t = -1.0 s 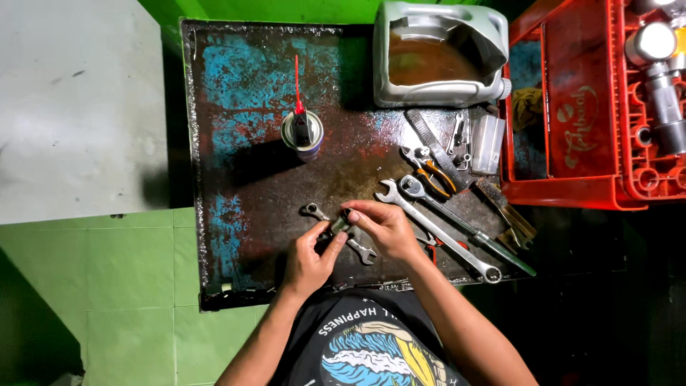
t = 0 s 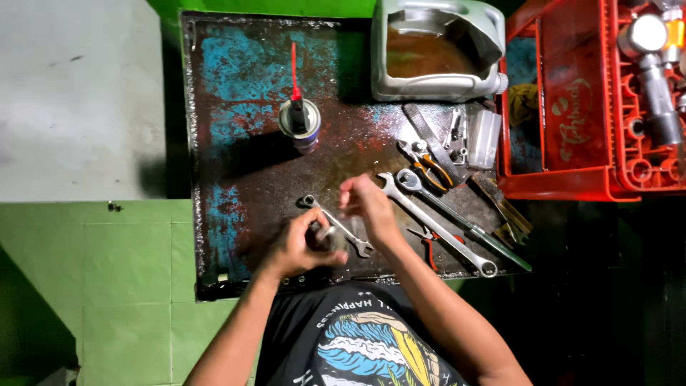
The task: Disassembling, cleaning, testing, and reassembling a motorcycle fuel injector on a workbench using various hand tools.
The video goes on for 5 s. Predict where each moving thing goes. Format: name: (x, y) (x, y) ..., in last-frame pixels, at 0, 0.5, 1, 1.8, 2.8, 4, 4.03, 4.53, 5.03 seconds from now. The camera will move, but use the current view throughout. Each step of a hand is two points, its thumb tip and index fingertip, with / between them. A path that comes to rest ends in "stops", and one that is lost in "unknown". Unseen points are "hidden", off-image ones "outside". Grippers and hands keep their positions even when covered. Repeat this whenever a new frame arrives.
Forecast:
metal fuel injector: (325, 237) (308, 240) (322, 241) (320, 219) (312, 211) (316, 202) (316, 203) (338, 216) (355, 220)
small silver combination wrench: (336, 225) (349, 240) (355, 263) (348, 241) (360, 231) stops
large silver combination wrench: (437, 225) (437, 225) (437, 225) (437, 225) (433, 255) (392, 252) (393, 252) (416, 271) (456, 235)
left hand: (347, 257)/(332, 230) (260, 231)/(320, 237) (297, 215)/(336, 242) (333, 253)/(329, 235) (321, 204)/(312, 207) (321, 191)/(311, 193) (321, 191)/(312, 195) (345, 219)/(330, 233) (360, 228)/(357, 227)
right hand: (356, 189)/(342, 195) (357, 252)/(354, 243) (376, 262)/(369, 258) (348, 245)/(350, 238) (372, 255)/(376, 250) (424, 260)/(448, 266) (423, 259)/(448, 264) (452, 287)/(484, 295) (487, 263)/(510, 273)

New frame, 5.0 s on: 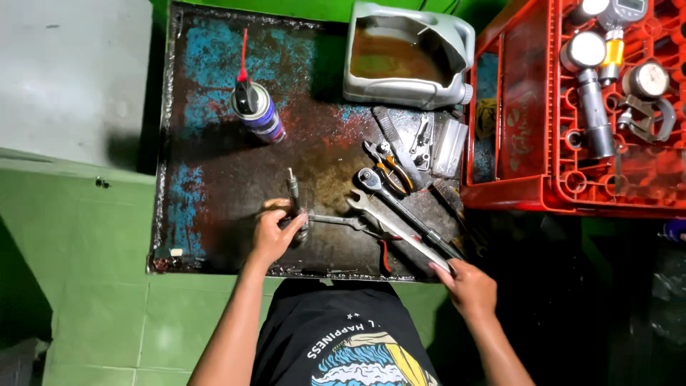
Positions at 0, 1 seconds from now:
metal fuel injector: (297, 206) (260, 238)
large silver combination wrench: (406, 236) (384, 245)
left hand: (304, 216)/(304, 215) (239, 279)/(219, 264)
right hand: (433, 266)/(455, 279) (316, 236)/(324, 229)

